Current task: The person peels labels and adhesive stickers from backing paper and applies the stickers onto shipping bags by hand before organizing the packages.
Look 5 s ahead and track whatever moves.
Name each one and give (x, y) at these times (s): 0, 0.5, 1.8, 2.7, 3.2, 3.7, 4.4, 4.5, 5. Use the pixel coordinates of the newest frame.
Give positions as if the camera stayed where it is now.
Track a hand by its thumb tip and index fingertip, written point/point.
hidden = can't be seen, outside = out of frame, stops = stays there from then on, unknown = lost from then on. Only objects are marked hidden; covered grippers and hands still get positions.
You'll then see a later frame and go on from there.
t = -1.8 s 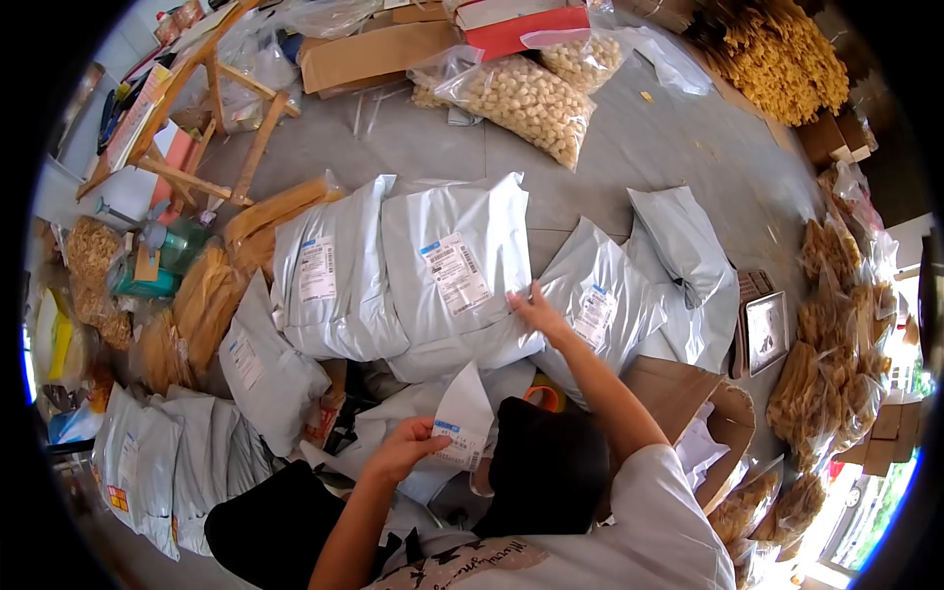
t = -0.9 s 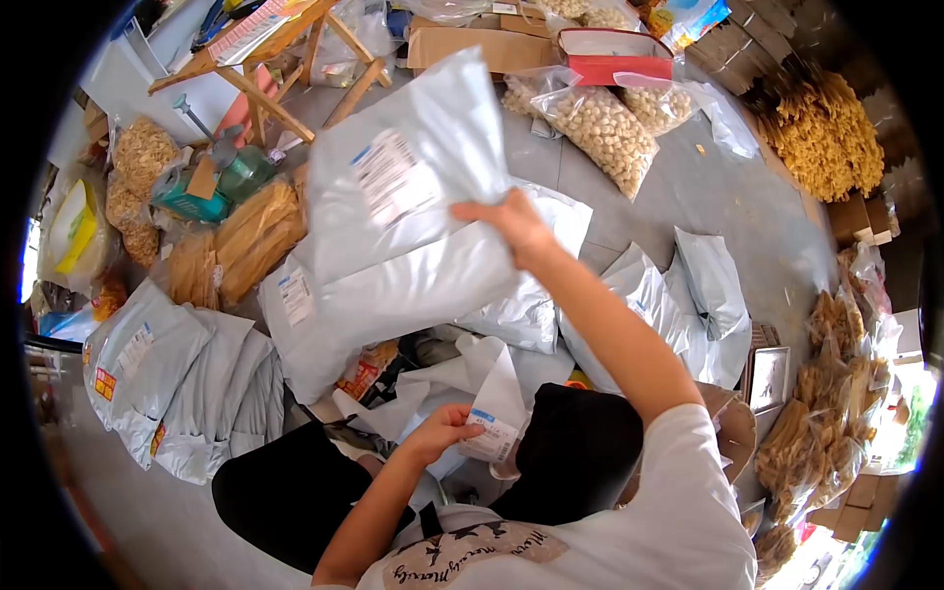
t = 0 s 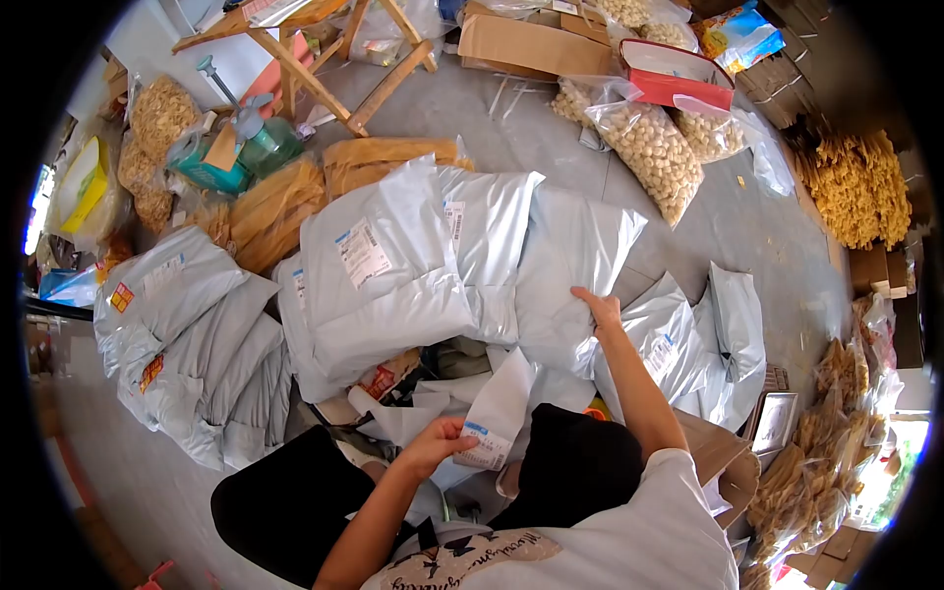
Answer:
grey shipping bag: (575, 277) (594, 320) (608, 327) (608, 327) (608, 327) (608, 327) (597, 325) (607, 321) (596, 251)
white label backing strip: (499, 406) (501, 415) (551, 391) (513, 407) (508, 413) (516, 415) (524, 458) (521, 453) (527, 439)
white shipping label: (484, 444) (487, 448) (559, 430) (687, 291) (617, 316) (550, 222) stops
white shipping label: hidden hidden hidden (497, 475) (505, 468) (507, 467) (493, 518) (491, 517) (506, 495)
left hand: (477, 442)/(487, 431) (480, 443)/(491, 430) (561, 402)/(563, 403) (477, 451)/(483, 447) (476, 452)/(484, 446) (489, 452)/(497, 448) (498, 498)/(506, 491) (493, 494)/(501, 488) (506, 467)/(514, 463)
right hand: (574, 290)/(581, 300) (631, 362)/(638, 361) (583, 404)/(583, 385) (712, 298)/(709, 294) (602, 331)/(614, 307) (616, 315)/(649, 296) (632, 330)/(638, 329) (647, 316)/(648, 314) (664, 258)/(656, 249)

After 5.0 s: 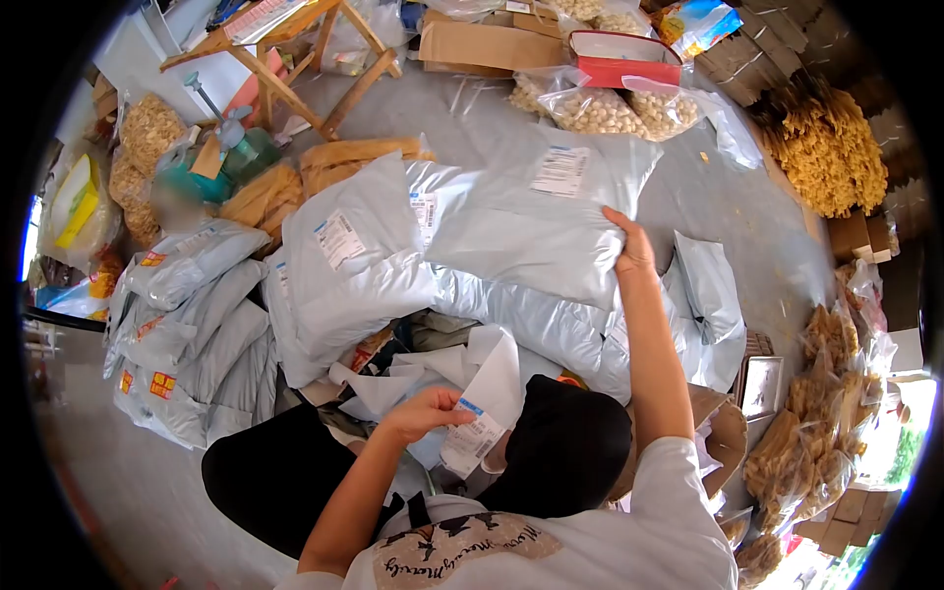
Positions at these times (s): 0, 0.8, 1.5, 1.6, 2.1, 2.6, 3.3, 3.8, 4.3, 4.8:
grey shipping bag: (543, 214) (483, 218) stops
white label backing strip: (491, 391) (503, 313) (507, 319) (504, 318) (453, 343) (466, 355) (481, 354) (495, 387) (406, 409) (438, 509)
white shipping label: (469, 437) (512, 348) (510, 356) (507, 357) (595, 255) (591, 281) (594, 287) stops
left hand: (472, 418)/(482, 416) (503, 325)/(505, 329) (506, 319)/(511, 339) (498, 321)/(507, 331) (424, 357)/(438, 364) (453, 378)/(458, 396) (467, 382)/(469, 398) (476, 387)/(492, 377) (394, 423)/(384, 390) (440, 524)/(436, 475)
right hand: (604, 210)/(598, 205) (524, 325)/(524, 307) (523, 339)/(526, 327) (525, 336)/(527, 326) (631, 243)/(634, 242) (595, 267)/(596, 258) (577, 286)/(592, 266) (498, 378)/(476, 370) (421, 404)/(413, 393) (440, 535)/(409, 440)

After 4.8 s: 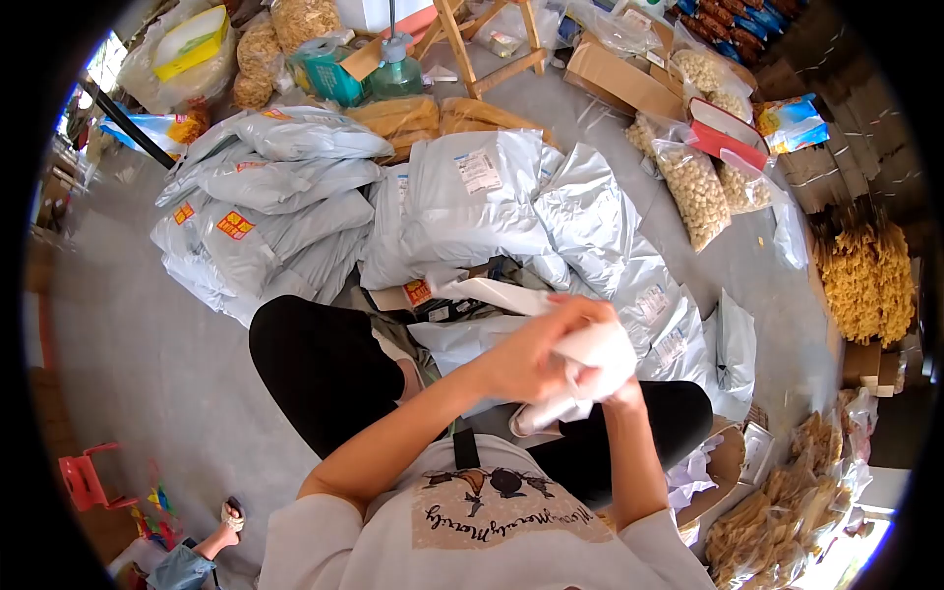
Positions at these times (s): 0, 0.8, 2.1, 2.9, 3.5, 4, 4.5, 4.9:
white label backing strip: (590, 361) (547, 389) (583, 357) (687, 475) hidden hidden hidden hidden
bunch of red and yellow stickers: hidden hidden hidden hidden (441, 293) (441, 307) (454, 306) (481, 293)
small printed cardboard box: (425, 299) (425, 299) (425, 299) (425, 299) (456, 292) (448, 286) (420, 300) (420, 300)
left hand: (587, 377)/(611, 321) (535, 340)/(569, 350) (595, 331)/(603, 329) (470, 255)/(474, 254) (467, 329)/(470, 328) (473, 346)/(472, 338) (429, 314)/(416, 314) (453, 269)/(466, 277)
right hand: (589, 383)/(573, 305) (552, 392)/(576, 358) (580, 410)/(592, 356) (660, 462)/(679, 449) (697, 338)/(692, 327) (449, 305)/(464, 293) (469, 300)/(473, 297) (494, 292)/(494, 294)

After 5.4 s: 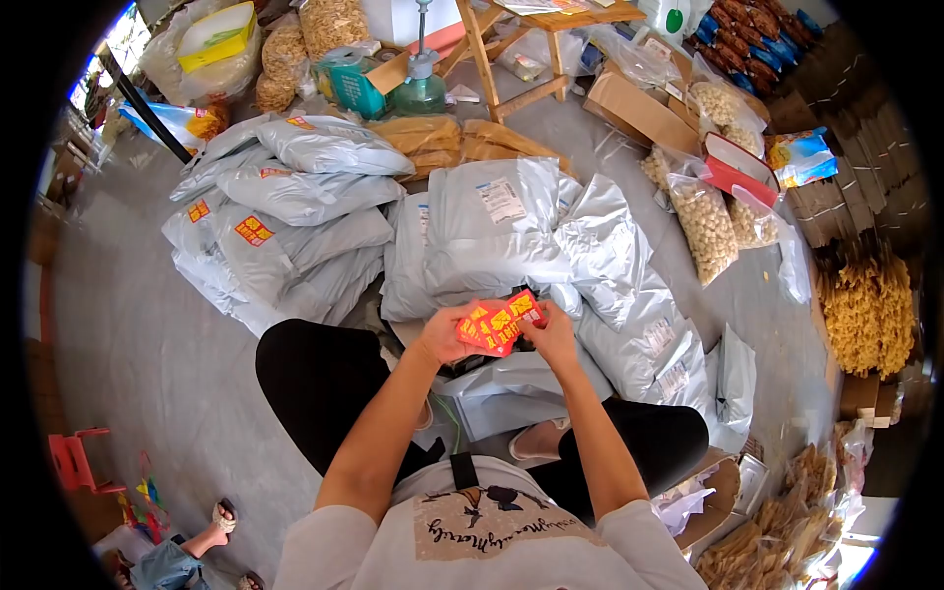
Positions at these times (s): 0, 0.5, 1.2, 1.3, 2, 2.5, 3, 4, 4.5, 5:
bunch of red and yellow stickers: (494, 324) (509, 327) (507, 338) (500, 342) (491, 349) (467, 348) (486, 357) (500, 362) (523, 358) (530, 355)
red and yellow sticker: hidden hidden hidden hidden hidden (535, 266) (477, 246) (484, 254) stops
left hand: (473, 291)/(504, 302) (493, 325)/(496, 317) (497, 334)/(497, 334) (496, 332)/(497, 333) (493, 330)/(492, 327) (456, 339)/(454, 337) (477, 346)/(477, 344) (498, 336)/(502, 336) (512, 334)/(518, 333) (506, 326)/(519, 329)
right hand: (522, 317)/(528, 317) (548, 310)/(546, 309) (552, 297)/(560, 292) (530, 312)/(533, 305) (503, 333)/(506, 327) (552, 255)/(546, 257) (491, 268)/(488, 258) (502, 340)/(500, 327) (549, 352)/(551, 358) (565, 352)/(558, 351)

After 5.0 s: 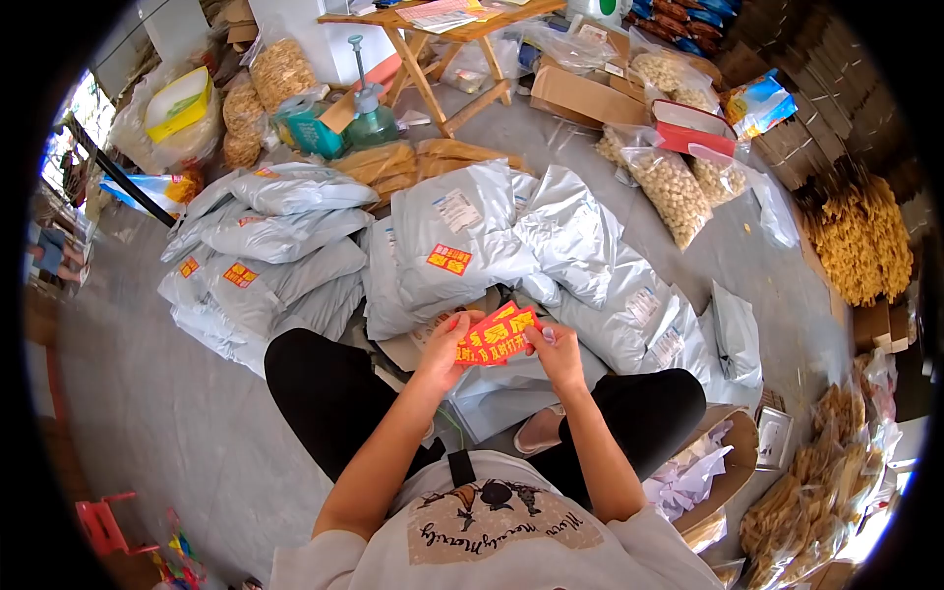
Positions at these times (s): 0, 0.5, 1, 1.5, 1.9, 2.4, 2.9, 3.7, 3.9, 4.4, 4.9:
bunch of red and yellow stickers: (496, 338) (497, 342) (501, 355) (491, 360) (492, 359) (494, 367) (491, 357) (555, 334) (549, 321) (540, 313) (508, 357)
red and yellow sticker: hidden hidden hidden hidden hidden (499, 341) (622, 242) (564, 259) (572, 270) (571, 253) (572, 258)
left hand: (467, 314)/(481, 316) (468, 337)/(469, 332) (485, 349)/(482, 350) (489, 343)/(487, 342) (489, 344)/(489, 342) (484, 348)/(485, 347) (481, 344)/(481, 344) (548, 320)/(548, 322) (539, 307)/(538, 309) (528, 298)/(529, 300) (500, 341)/(502, 340)
right hand: (529, 329)/(524, 331) (539, 320)/(537, 316) (535, 325)/(536, 317) (504, 348)/(504, 339) (504, 357)/(503, 343) (509, 340)/(512, 339) (627, 246)/(622, 251) (565, 259)/(573, 242) (555, 266)/(566, 240) (568, 254)/(571, 247) (537, 312)/(545, 316)

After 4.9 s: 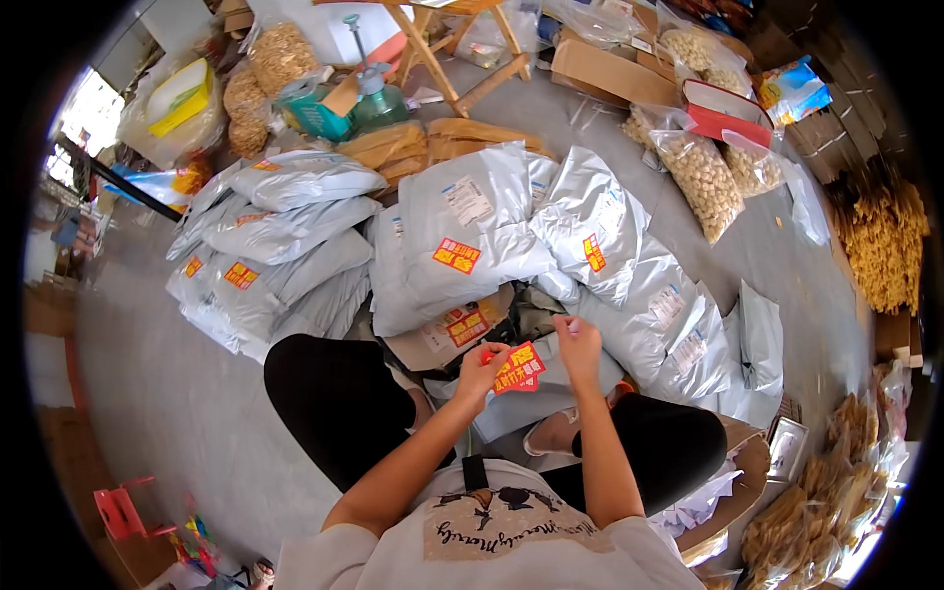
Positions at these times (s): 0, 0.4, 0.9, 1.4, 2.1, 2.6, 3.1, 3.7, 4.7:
large grey shipping bag: (466, 221) (466, 221) (466, 221) (466, 221) (466, 221) (451, 192) (436, 224) stops
bunch of red and yellow stickers: (515, 369) (492, 371) (483, 367) (482, 378) (460, 349) (466, 346) (455, 342) (457, 368) (432, 307)
red and yellow sticker: hidden hidden hidden hidden hidden hidden hidden (454, 335) (541, 284)
left hand: (507, 352)/(510, 350) (478, 346)/(483, 350) (459, 347)/(467, 346) (464, 366)/(464, 366) (444, 349)/(446, 352) (450, 345)/(453, 347) (441, 341)/(444, 342) (449, 353)/(451, 351) (421, 308)/(422, 304)
right hand: (549, 321)/(558, 324) (504, 356)/(511, 358) (504, 349)/(515, 346) (504, 349)/(513, 338) (482, 264)/(486, 271) (448, 205)/(452, 209) (447, 289)/(449, 289) (456, 359)/(456, 351) (554, 288)/(552, 293)

